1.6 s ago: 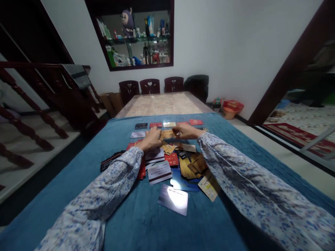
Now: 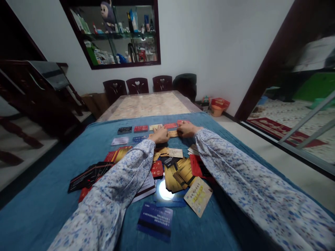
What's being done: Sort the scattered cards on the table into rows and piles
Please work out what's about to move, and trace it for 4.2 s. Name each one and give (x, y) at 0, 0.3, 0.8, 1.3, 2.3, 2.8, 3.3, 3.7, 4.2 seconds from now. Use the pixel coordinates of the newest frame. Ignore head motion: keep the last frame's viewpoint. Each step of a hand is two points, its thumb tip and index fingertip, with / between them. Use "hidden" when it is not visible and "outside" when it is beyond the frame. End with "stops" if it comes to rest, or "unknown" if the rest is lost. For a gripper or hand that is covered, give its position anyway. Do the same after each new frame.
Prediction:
left hand: (167, 138)/(167, 137) (168, 139)/(167, 138) (167, 139)/(168, 138) (167, 139)/(168, 139) (152, 138)/(156, 137) (139, 149)/(143, 146) (130, 166)/(136, 162) (135, 197)/(139, 184) (136, 200)/(141, 187)
right hand: (181, 136)/(179, 135) (182, 136)/(178, 135) (180, 135)/(176, 135) (178, 135)/(175, 134) (177, 135)/(173, 132) (167, 139)/(162, 137) (155, 153)/(149, 151) (152, 177)/(147, 171) (154, 190)/(147, 183)

